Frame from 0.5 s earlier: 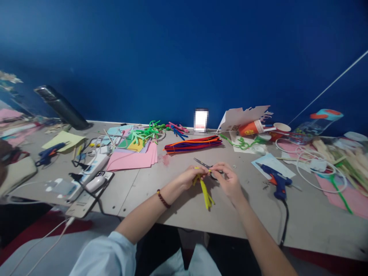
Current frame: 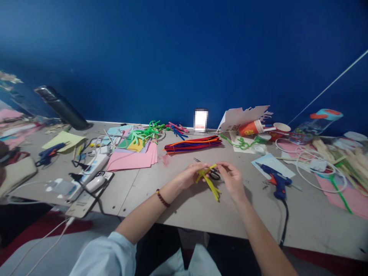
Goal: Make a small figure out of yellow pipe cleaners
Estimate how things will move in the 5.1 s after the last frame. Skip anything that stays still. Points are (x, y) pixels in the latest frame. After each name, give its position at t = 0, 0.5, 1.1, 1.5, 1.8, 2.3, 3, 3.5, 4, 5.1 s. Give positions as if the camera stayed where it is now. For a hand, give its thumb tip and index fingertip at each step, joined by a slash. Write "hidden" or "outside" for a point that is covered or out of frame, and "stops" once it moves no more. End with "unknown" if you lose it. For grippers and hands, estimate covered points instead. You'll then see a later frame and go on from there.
yellow pipe cleaner figure: (208, 179) (207, 182) (200, 175) (198, 168) (197, 168) (199, 175) (198, 176) (198, 176) (203, 173) (196, 164)
black-handled scissors: (210, 171) (210, 171) (212, 169) (213, 166) (211, 166) (209, 169) (210, 170) (210, 171) (216, 163) (210, 169)
left hand: (209, 166)/(212, 168) (209, 169)/(210, 169) (202, 159)/(200, 161) (195, 153)/(194, 155) (195, 153)/(194, 156) (203, 161)/(201, 163) (202, 162)/(201, 164) (203, 162)/(201, 164) (203, 161)/(203, 161) (195, 153)/(196, 155)
right hand: (219, 165)/(216, 165) (217, 166)/(215, 162) (218, 173)/(217, 171) (215, 171)/(216, 170) (209, 174)/(213, 170) (206, 176)/(212, 174) (207, 176)/(213, 179) (206, 177)/(215, 182) (213, 171)/(216, 175) (216, 171)/(213, 167)

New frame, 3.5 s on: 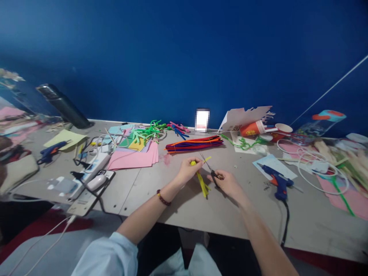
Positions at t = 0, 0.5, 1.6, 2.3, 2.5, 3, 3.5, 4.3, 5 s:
yellow pipe cleaner figure: (199, 176) (204, 173) (197, 164) (211, 172) (210, 173) (209, 173) (209, 174) (208, 172) (210, 171)
black-handled scissors: (212, 171) (217, 163) (211, 169) stops
left hand: (205, 162)/(202, 164) (205, 161)/(204, 161) (196, 153)/(198, 155) (208, 164)/(210, 163) (212, 168)/(213, 167) (213, 169)/(211, 168) (212, 168)/(211, 168) (211, 165)/(210, 166) (209, 163)/(207, 164)
right hand: (207, 177)/(216, 182) (214, 171)/(217, 175) (217, 171)/(215, 167) (217, 169)/(214, 167) (216, 169)/(213, 168) (215, 169)/(212, 168) (215, 170)/(211, 168) (214, 168)/(212, 166) (214, 167)/(212, 165)

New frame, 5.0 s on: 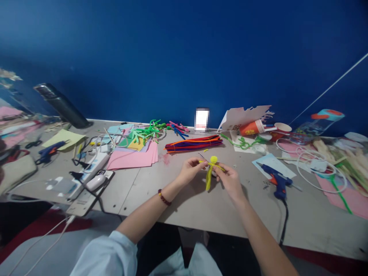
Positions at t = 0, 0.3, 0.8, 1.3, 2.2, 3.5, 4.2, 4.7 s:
yellow pipe cleaner figure: (210, 171) (211, 172) (207, 175) (208, 177) (208, 174) (205, 174) (204, 172) (204, 176)
left hand: (208, 162)/(207, 164) (212, 168)/(211, 165) (212, 167)/(214, 173) (212, 171)/(215, 181) (214, 169)/(212, 171) (212, 168)/(210, 170) (208, 167)/(209, 166) (212, 174)/(209, 175)
right hand: (214, 167)/(212, 165) (215, 166)/(213, 166) (215, 167)/(210, 169) (218, 167)/(215, 161) (218, 165)/(214, 160) (215, 169)/(213, 165) (215, 170)/(212, 159) (211, 175)/(207, 172)

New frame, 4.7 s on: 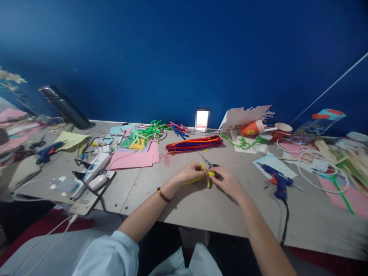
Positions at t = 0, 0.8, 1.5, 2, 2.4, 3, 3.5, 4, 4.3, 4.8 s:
yellow pipe cleaner figure: (204, 176) (203, 176) (202, 175) (202, 175) (203, 166) (200, 162) (204, 163) (213, 164) (213, 163) (210, 162)
left hand: (212, 174)/(209, 175) (210, 176)/(207, 178) (210, 171)/(208, 173) (210, 172)/(209, 173) (206, 164)/(206, 161) (200, 156)/(197, 155) (201, 157)/(201, 158) (207, 164)/(207, 161) (207, 164)/(209, 160) (203, 158)/(201, 156)
right hand: (211, 175)/(207, 172) (211, 176)/(206, 175) (212, 173)/(208, 168) (213, 173)/(209, 170) (216, 166)/(214, 159) (209, 160)/(207, 152) (206, 158)/(206, 156) (210, 157)/(209, 157) unknown

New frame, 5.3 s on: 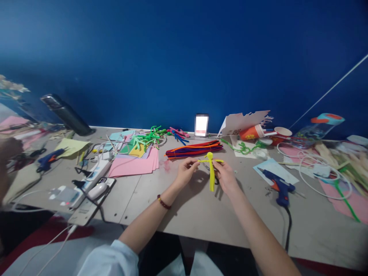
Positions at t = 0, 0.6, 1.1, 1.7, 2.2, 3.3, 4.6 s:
yellow pipe cleaner figure: (211, 168) (206, 168) (204, 163) stops
right hand: (213, 161)/(214, 161) (208, 164)/(210, 163) (205, 166)/(205, 165) (204, 167)/(204, 164) (207, 166)/(207, 161) (207, 165)/(207, 161) (209, 165)/(208, 155)

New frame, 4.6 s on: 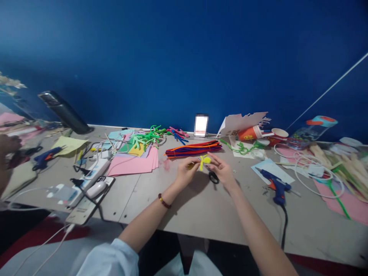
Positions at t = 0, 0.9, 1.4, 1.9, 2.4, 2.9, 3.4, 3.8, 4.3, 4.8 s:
yellow pipe cleaner figure: (202, 161) (191, 159) (195, 162) (198, 164) (199, 164) (200, 168) (200, 170) (200, 171) (203, 161) (201, 165)
left hand: (200, 163)/(200, 162) (192, 155)/(191, 158) (197, 160)/(195, 159) (201, 162)/(198, 162) (201, 161)/(198, 163) (202, 165)/(200, 165) (203, 166)/(203, 168) (203, 167)/(206, 170) (201, 163)/(201, 162) (203, 164)/(201, 163)
right hand: (209, 164)/(208, 155) (210, 156)/(208, 157) (202, 162)/(200, 163) (204, 163)/(201, 163) (205, 161)/(203, 160) (206, 164)/(204, 164) (205, 166)/(204, 165) (205, 166)/(204, 168) (206, 160)/(204, 160) (205, 161)/(203, 162)

